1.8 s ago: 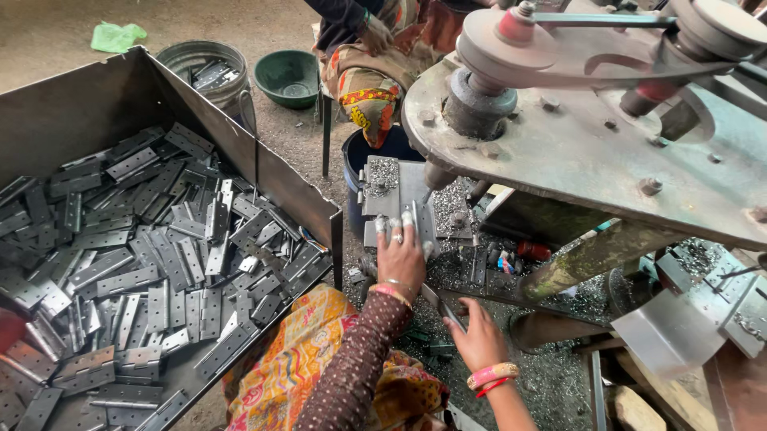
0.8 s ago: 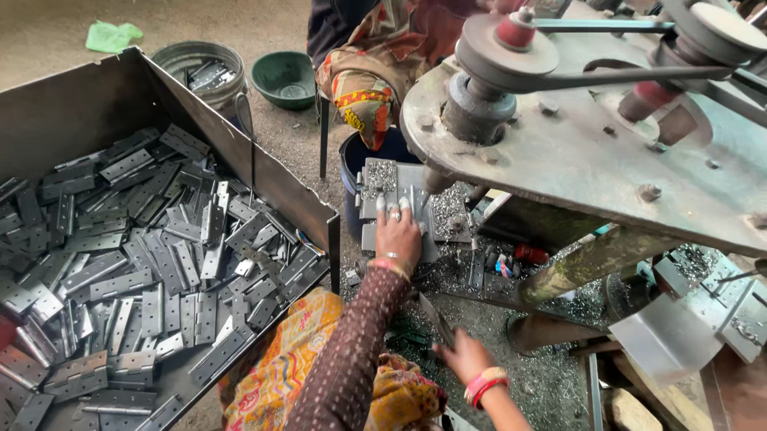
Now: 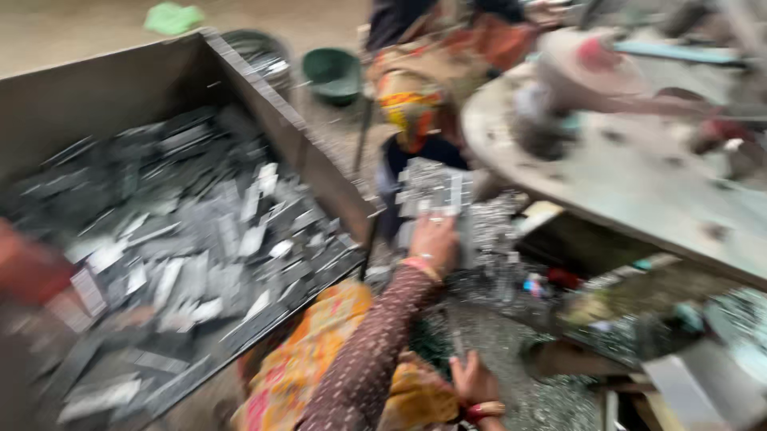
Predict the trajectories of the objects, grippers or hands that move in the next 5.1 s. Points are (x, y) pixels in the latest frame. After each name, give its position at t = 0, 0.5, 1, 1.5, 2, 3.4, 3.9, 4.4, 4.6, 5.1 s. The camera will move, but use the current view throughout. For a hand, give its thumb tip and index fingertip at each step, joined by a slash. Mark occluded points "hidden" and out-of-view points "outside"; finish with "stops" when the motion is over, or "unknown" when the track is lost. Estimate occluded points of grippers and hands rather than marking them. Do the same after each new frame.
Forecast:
steel hinge with holes: hidden hidden (227, 243) (237, 245) (235, 244) (431, 238) (444, 238) (442, 230) (440, 224) (439, 224)
flat metal lever handle: (455, 339) (468, 312) (475, 316) (469, 324) (466, 325) (460, 320) (460, 322) (459, 320) (457, 314) (442, 337)
left hand: (451, 244)/(449, 238) (236, 262)/(226, 249) (251, 265)/(242, 249) (238, 262)/(234, 252) (241, 263)/(237, 252) (417, 260)/(414, 244) (442, 263)/(437, 245) (441, 256)/(437, 236) (438, 250)/(436, 229) (436, 247)/(434, 228)
right hand: (449, 356)/(462, 357) (485, 329)/(494, 317) (489, 332)/(498, 328) (479, 336)/(487, 334) (475, 337)/(483, 333) (459, 327)/(469, 323) (457, 334)/(470, 327) (454, 331)/(470, 321) (453, 324)/(468, 314) (438, 348)/(450, 347)

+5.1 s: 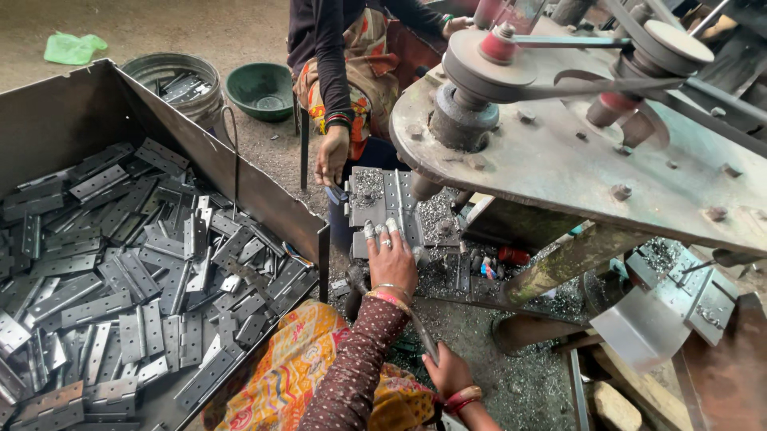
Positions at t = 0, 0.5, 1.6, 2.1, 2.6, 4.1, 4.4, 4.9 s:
steel hinge with holes: (404, 230) (405, 219) (404, 207) (422, 282) (395, 238) (411, 234) (407, 234) (404, 229)
flat metal lever handle: (427, 340) (429, 338) (425, 348) (437, 329) (437, 323) (434, 332) (433, 321) (426, 336)
left hand: (405, 254)/(400, 234) (410, 242)/(402, 227) (406, 237)/(403, 231) (416, 295)/(413, 273) (410, 266)/(412, 243) (410, 258)/(406, 245) (406, 259)/(402, 246) (405, 254)/(399, 240)
right hand: (425, 353)/(436, 349) (429, 353)/(442, 350) (419, 343)/(435, 337) (445, 329)/(456, 313) (446, 332)/(456, 318) (431, 352)/(441, 348) (431, 340)/(448, 335) (425, 351)/(438, 350)

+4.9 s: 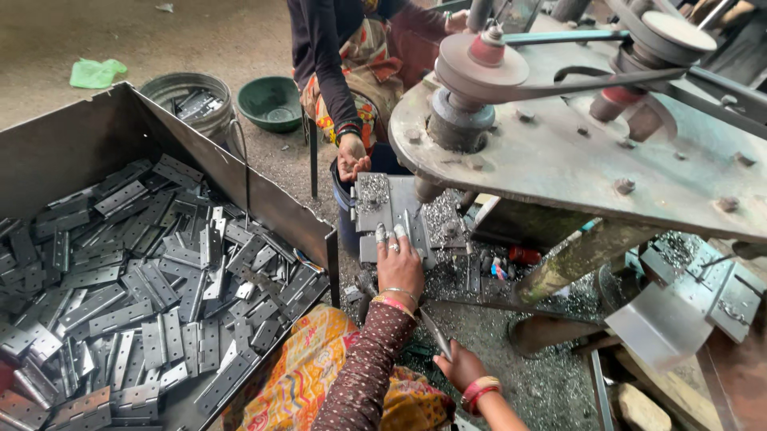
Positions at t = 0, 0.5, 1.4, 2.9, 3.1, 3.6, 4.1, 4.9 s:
steel hinge with holes: (409, 230) (410, 223) (405, 200) (398, 195) stops
steel hinge with holes: hidden hidden hidden (392, 244) (397, 242) (411, 234) (408, 228) (409, 218)
flat metal lever handle: (437, 336) (438, 336) (436, 337) (447, 313) (446, 311) (444, 314) (435, 332) (442, 328)
left hand: (412, 255)/(405, 241) (414, 247)/(409, 237) (414, 234)/(408, 230) (401, 273)/(400, 250) (405, 268)/(393, 245) (418, 258)/(408, 236) (410, 253)/(404, 232) (409, 239)/(405, 228)
right hand: (437, 352)/(450, 350) (438, 358)/(451, 356) (437, 353)/(448, 347) (458, 317)/(465, 314) (457, 317)/(462, 313) (454, 319)/(461, 312) (436, 351)/(449, 341) (441, 349)/(454, 344)

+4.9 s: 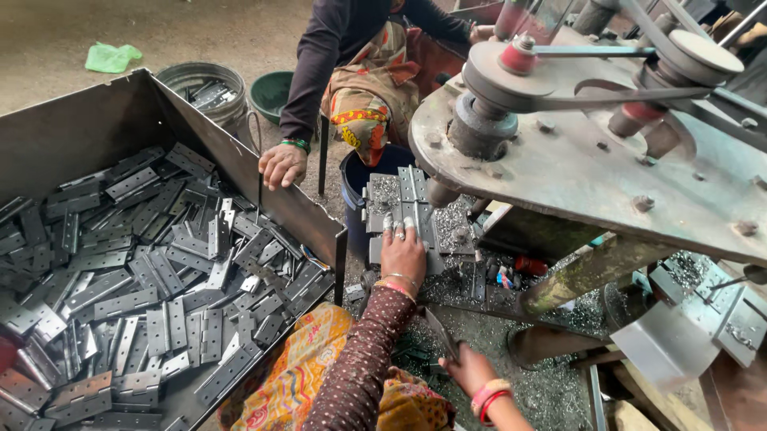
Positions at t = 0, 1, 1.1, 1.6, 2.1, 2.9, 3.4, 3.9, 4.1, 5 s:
steel hinge with holes: (417, 223) (417, 214) (418, 215) (420, 218) (419, 262) (420, 240) (418, 232) (419, 230) (418, 225) (418, 218)
left hand: (417, 244)/(413, 232) (415, 247)/(412, 239) (415, 245)/(412, 238) (420, 250)/(416, 240) (432, 272)/(431, 263) (423, 266)/(415, 248) (421, 256)/(412, 245) (417, 258)/(413, 244) (419, 250)/(414, 237) (420, 257)/(414, 251)
right hand: (442, 356)/(454, 351) (437, 361)/(452, 357) (445, 360)/(462, 357) (448, 357)/(463, 353) (460, 326)/(476, 312) (453, 332)/(466, 318) (438, 357)/(452, 355) (435, 360)/(447, 355) (441, 359)/(455, 353) (442, 364)/(456, 358)

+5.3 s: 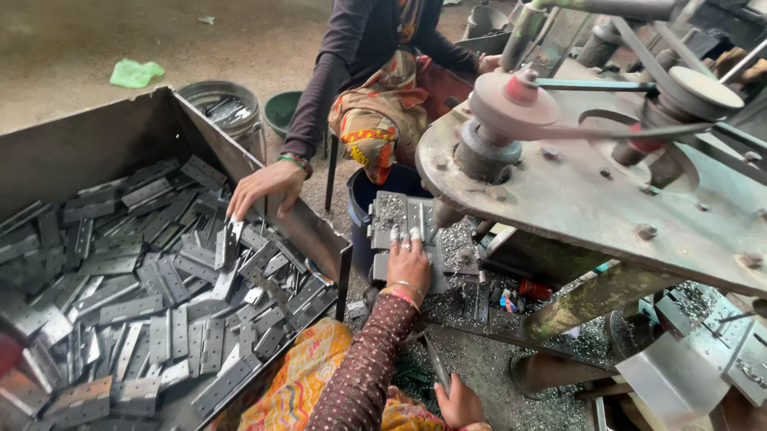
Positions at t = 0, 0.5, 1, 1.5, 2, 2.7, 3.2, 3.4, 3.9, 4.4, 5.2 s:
steel hinge with holes: (422, 223) (414, 208) (414, 208) (414, 208) (414, 208) (414, 208) (414, 208) hidden hidden hidden hidden
steel hinge with holes: (224, 281) (224, 281) (219, 279) (363, 250) (421, 249) (420, 236) (416, 231) (417, 227) (429, 226) (418, 220) (419, 277)
flat metal lever handle: (436, 362) (462, 329) (461, 333) (446, 329) (445, 328) (442, 338) (440, 343) (437, 355) (453, 352) (437, 356) (447, 341)
left hand: (426, 256)/(419, 250) (321, 293)/(311, 275) (229, 290)/(220, 284) (363, 279)/(350, 259) (419, 282)/(417, 270) (420, 264)/(415, 252) (417, 254)/(412, 245) (419, 248)/(412, 239) (422, 261)/(420, 256) (416, 250)/(415, 246) (437, 293)/(434, 283)
right hand: (437, 382)/(450, 381) (476, 327)/(487, 316) (478, 336)/(489, 325) (462, 333)/(471, 327) (456, 332)/(464, 325) (441, 366)/(457, 358) (438, 365)/(454, 364) (437, 369)/(451, 367) (444, 372)/(459, 372) (436, 378)/(453, 376) (462, 344)/(478, 328)

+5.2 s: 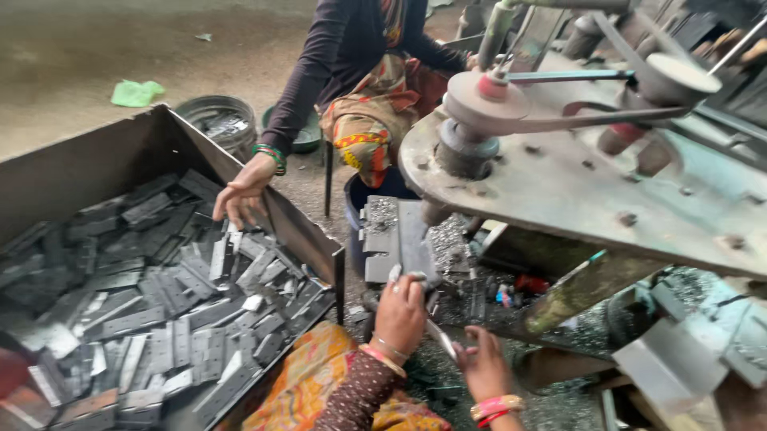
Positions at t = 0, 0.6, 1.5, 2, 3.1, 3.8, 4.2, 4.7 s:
steel hinge with holes: (411, 279) (419, 270) (411, 238) (409, 229) (414, 218) stops
steel hinge with holes: (222, 259) (222, 259) (222, 259) (222, 259) (222, 259) (205, 260) (338, 279) (419, 263)
flat metal lever handle: (445, 342) (440, 338) (436, 353) (436, 347) (456, 332) (460, 338) (443, 324) (442, 330)
left hand: (431, 294)/(427, 284) (428, 283)/(409, 264) (417, 258)/(410, 250) (410, 255)/(407, 247) (293, 286)/(280, 275) (217, 275)/(208, 271) (328, 303)/(315, 291) (425, 291)/(414, 274)
right hand: (459, 344)/(475, 328) (455, 350)/(466, 336) (440, 375)/(455, 369) (442, 371)/(456, 368) (473, 337)/(481, 323) (476, 341)/(485, 331) (459, 333)/(467, 324) (451, 337)/(460, 329)

